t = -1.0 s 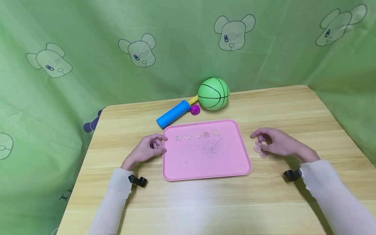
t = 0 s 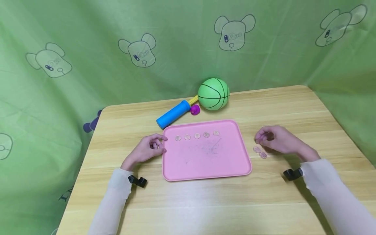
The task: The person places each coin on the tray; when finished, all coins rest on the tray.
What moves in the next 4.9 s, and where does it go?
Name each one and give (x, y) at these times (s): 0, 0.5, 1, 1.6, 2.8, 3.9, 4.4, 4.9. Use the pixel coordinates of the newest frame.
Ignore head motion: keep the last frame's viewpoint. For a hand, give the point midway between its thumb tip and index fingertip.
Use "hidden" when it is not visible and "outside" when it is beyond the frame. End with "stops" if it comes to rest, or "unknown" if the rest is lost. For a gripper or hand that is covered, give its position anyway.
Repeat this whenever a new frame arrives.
small round coin: (258, 142) (244, 135) (226, 138) (199, 145) (179, 147) stops
right hand: (265, 142) (253, 130) (234, 133) (207, 141) (188, 140) (233, 128) (248, 130) (261, 141)

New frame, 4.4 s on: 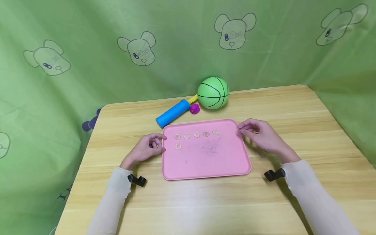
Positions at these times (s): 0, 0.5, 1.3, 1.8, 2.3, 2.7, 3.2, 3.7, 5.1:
small round coin: (257, 149) (257, 149) (257, 148) (258, 148) (259, 147) (259, 147) (247, 142) (223, 142) (189, 146)
right hand: (248, 130) (261, 140) (261, 146) (261, 146) (260, 146) (261, 146) (252, 140) (229, 139) (196, 141)

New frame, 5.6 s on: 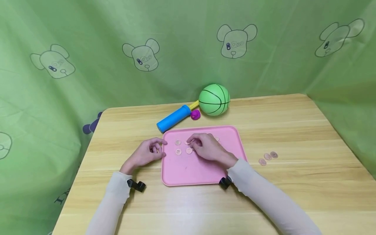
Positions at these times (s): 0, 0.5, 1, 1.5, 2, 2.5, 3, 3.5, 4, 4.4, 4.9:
small round coin: (274, 155) (274, 155) (274, 155) (274, 155) (274, 155) (274, 155) (274, 154) (275, 154) (275, 153) (263, 149) (242, 146)
right hand: (198, 143) (210, 142) (229, 137) (249, 138) (269, 143) (279, 150) (277, 151) (277, 149) (276, 149) (269, 143) (251, 139)

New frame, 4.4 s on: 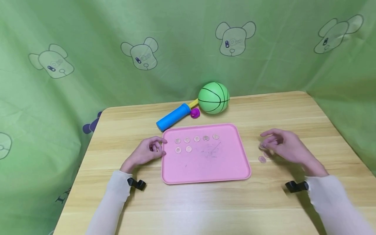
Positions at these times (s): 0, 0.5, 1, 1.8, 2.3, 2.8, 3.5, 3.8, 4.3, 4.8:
small round coin: (262, 147) (242, 144) (226, 143) (204, 148) (198, 148) stops
right hand: (269, 141) (251, 136) (234, 138) (212, 142) (205, 143) (212, 140) (240, 136) (254, 134) (268, 142) (273, 150)

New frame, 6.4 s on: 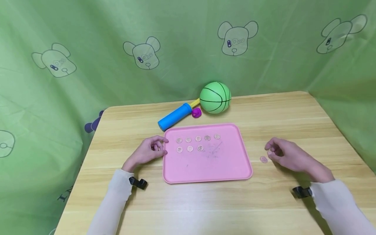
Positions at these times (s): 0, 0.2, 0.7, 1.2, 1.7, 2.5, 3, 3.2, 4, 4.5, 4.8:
small round coin: (270, 153) (270, 153) (264, 150) (239, 147) (222, 147) (210, 147) stops
right hand: (274, 152) (274, 152) (270, 150) (246, 144) (230, 145) (218, 143) (221, 139) (226, 138) (252, 141) (262, 145) (268, 150)

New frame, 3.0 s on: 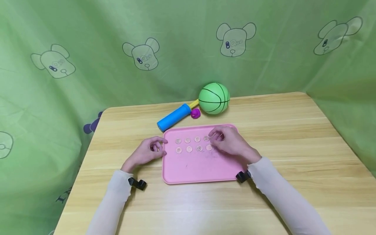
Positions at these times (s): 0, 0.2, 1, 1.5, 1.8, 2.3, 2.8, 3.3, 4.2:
small round coin: (262, 159) (262, 159) (262, 159) (262, 159) (262, 159) (262, 159) (263, 159) (245, 152) (221, 146)
right hand: (220, 140) (225, 138) (251, 141) (261, 145) (267, 150) (266, 157) (266, 157) (254, 149) (230, 142)

